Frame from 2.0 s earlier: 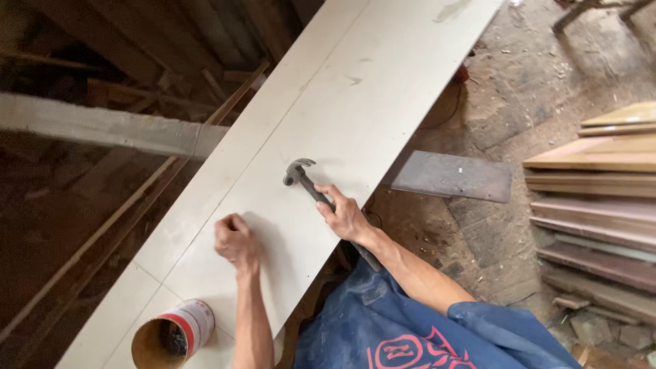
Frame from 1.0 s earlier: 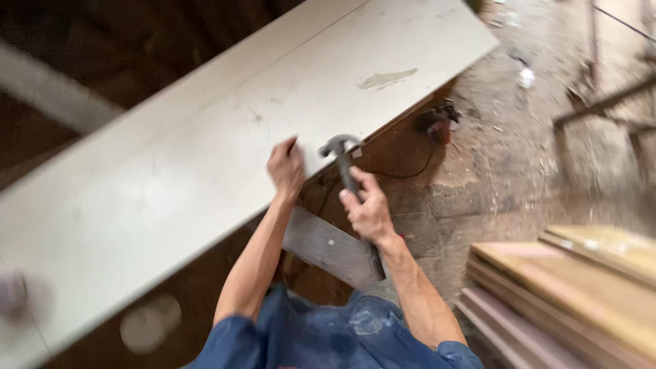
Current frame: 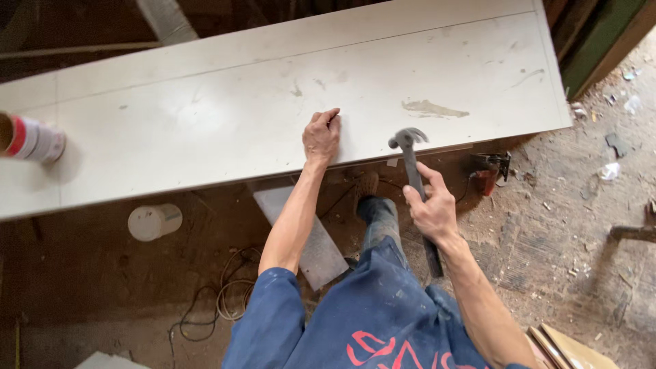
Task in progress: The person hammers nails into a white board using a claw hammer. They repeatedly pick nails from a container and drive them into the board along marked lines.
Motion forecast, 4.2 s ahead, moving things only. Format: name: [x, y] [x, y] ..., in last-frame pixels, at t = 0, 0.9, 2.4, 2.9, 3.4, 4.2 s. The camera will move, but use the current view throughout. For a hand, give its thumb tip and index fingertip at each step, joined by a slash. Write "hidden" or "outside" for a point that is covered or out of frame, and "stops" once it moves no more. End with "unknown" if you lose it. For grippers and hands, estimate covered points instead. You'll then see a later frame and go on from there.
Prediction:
claw hammer with black handle: [415, 184] [410, 107] [491, 50] [480, 32] [482, 36] [470, 41]
left hand: [338, 115]/[338, 109] [388, 31]/[388, 28] [438, 25]/outside [438, 27]/[438, 1] [443, 19]/[444, 11] [434, 30]/[436, 5]
right hand: [408, 189]/[421, 165] [418, 31]/[425, 14] [484, 47]/[487, 45] [473, 30]/[481, 14] [478, 33]/[487, 22] [473, 33]/[478, 21]

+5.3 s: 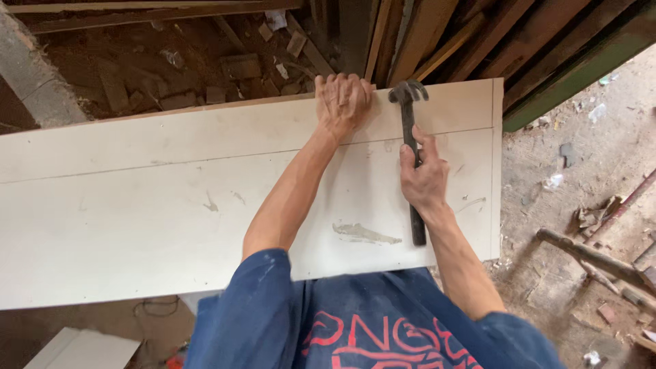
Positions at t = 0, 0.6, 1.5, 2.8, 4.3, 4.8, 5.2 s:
claw hammer with black handle: [411, 147] [420, 144] [395, 152] [188, 180] [346, 150] [323, 130] [329, 126]
left hand: [367, 87]/[355, 93] [365, 82]/[354, 81] [345, 79]/[329, 55] [16, 154]/[11, 161] [293, 93]/[290, 85] [296, 94]/[279, 67] [296, 92]/[278, 65]
right hand: [413, 151]/[424, 133] [415, 144]/[428, 125] [389, 156]/[396, 138] [194, 191]/[179, 165] [335, 153]/[349, 142] [317, 132]/[321, 108] [322, 124]/[326, 106]

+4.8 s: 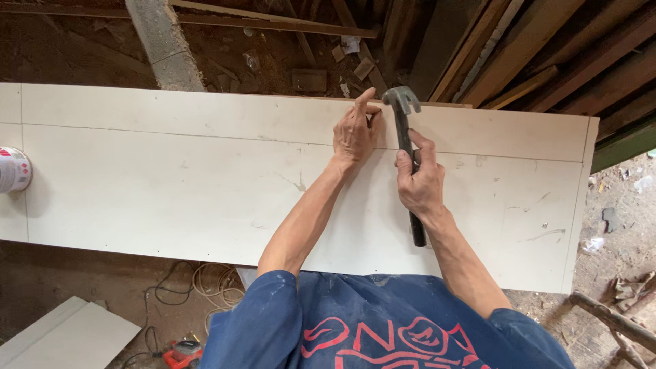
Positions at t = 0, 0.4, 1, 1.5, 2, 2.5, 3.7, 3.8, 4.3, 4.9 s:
claw hammer with black handle: [406, 152] [411, 149] [422, 146] [411, 151] [414, 148] [420, 186] [306, 205] [298, 210] [262, 212] [211, 222]
left hand: [377, 116]/[372, 89] [377, 114]/[370, 87] [365, 107]/[360, 82] [366, 106]/[364, 84] [367, 103]/[366, 85] [378, 100]/[376, 96] [302, 228]/[287, 219] [303, 239]/[293, 231] [296, 279]/[290, 275] [238, 326]/[234, 318]
right hand: [401, 152]/[407, 131] [406, 146]/[411, 131] [411, 145]/[416, 131] [409, 148]/[414, 131] [406, 145]/[415, 126] [414, 187]/[422, 171] [301, 200]/[297, 180] [291, 203]/[286, 183] [250, 198]/[252, 186] [203, 203]/[209, 200]

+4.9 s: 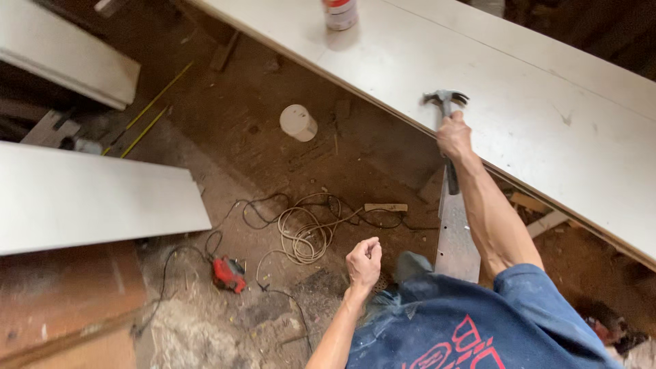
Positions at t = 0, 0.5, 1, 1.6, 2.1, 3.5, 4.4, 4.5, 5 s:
claw hammer with black handle: [448, 131] [424, 112] [394, 65] [397, 117] [397, 117] [397, 117] [408, 207] [433, 235] [514, 319]
red and white tin can: [339, 13] [339, 13] [339, 13] [346, 21] [348, 45] stops
long steel nail: hidden hidden hidden hidden hidden [372, 62] [427, 154] [464, 183] [554, 246]
left hand: [378, 245]/[376, 238] [375, 184]/[376, 178] [349, 85]/[350, 83] [338, 37]/[344, 21] [335, 60]/[341, 46] [367, 70]/[370, 61] [419, 150]/[423, 147] [452, 175]/[456, 173] [544, 237]/[551, 235]
right hand: [444, 117]/[442, 121] [421, 102]/[421, 101] [387, 53]/[391, 54] [363, 53]/[362, 42] [345, 78]/[349, 77] [373, 58]/[372, 63] [407, 199]/[424, 205] [430, 225]/[452, 231] [515, 308]/[533, 312]

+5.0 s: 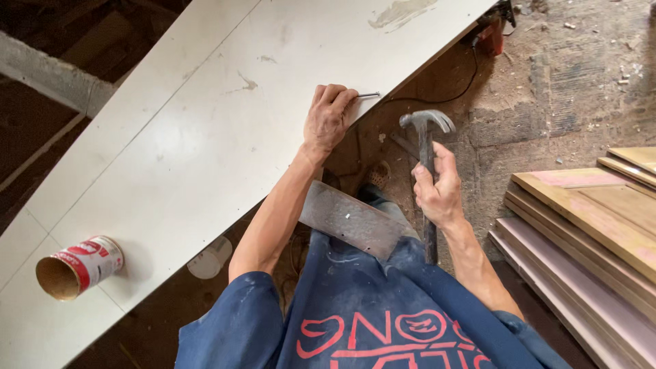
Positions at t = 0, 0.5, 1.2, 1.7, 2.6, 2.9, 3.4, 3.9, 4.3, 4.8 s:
claw hammer with black handle: [427, 172] [410, 130] [426, 143] [433, 130] [433, 131] [427, 139] [445, 119] [446, 138] [428, 154] [478, 125]
long steel nail: [367, 95] [367, 92] [370, 93] [372, 92] [374, 92] [374, 91] [375, 90] [376, 87] [388, 117] [446, 31]
left hand: [356, 101]/[355, 94] [357, 100]/[357, 91] [359, 98]/[358, 92] [361, 98]/[358, 92] [364, 99]/[362, 92] [362, 99]/[359, 92] [364, 98]/[362, 91] [362, 96]/[362, 87] [366, 119]/[377, 109] [433, 34]/[431, 30]
right hand: [417, 168]/[426, 146] [405, 127]/[411, 104] [420, 135]/[430, 113] [426, 118]/[430, 102] [426, 120]/[433, 105] [422, 132]/[433, 110] [439, 131]/[446, 107] [441, 130]/[449, 110] [422, 148]/[433, 127] [476, 116]/[490, 96]

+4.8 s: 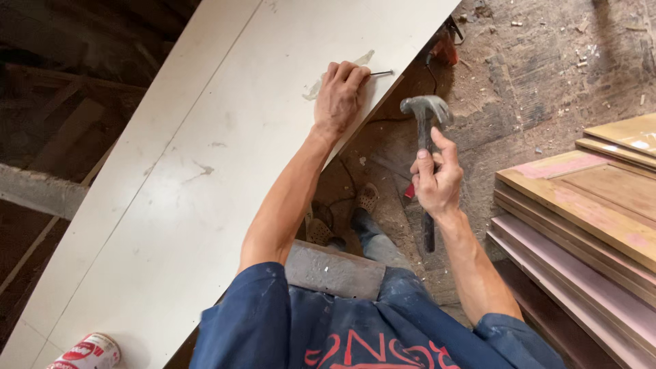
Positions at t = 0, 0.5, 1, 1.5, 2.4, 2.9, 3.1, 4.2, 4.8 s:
claw hammer with black handle: [425, 159] [416, 125] [446, 117] [442, 112] [440, 117] [439, 130] [407, 174] [300, 238] [316, 222]
long steel nail: [380, 74] [380, 77] [381, 72] [382, 76] [379, 77] [373, 70] [321, 125] [261, 203] [261, 200]
left hand: [369, 79]/[366, 75] [369, 83]/[368, 78] [364, 80]/[364, 75] [370, 83]/[367, 79] [365, 82]/[364, 78] [359, 79]/[357, 74] [314, 135]/[307, 130] [256, 211]/[251, 209] [257, 209]/[252, 207]
right hand: [421, 151]/[430, 130] [414, 117]/[423, 94] [445, 107]/[451, 92] [440, 112]/[445, 92] [435, 113]/[442, 93] [440, 124]/[445, 108] [402, 169]/[409, 147] [302, 243]/[298, 224] [312, 222]/[314, 204]

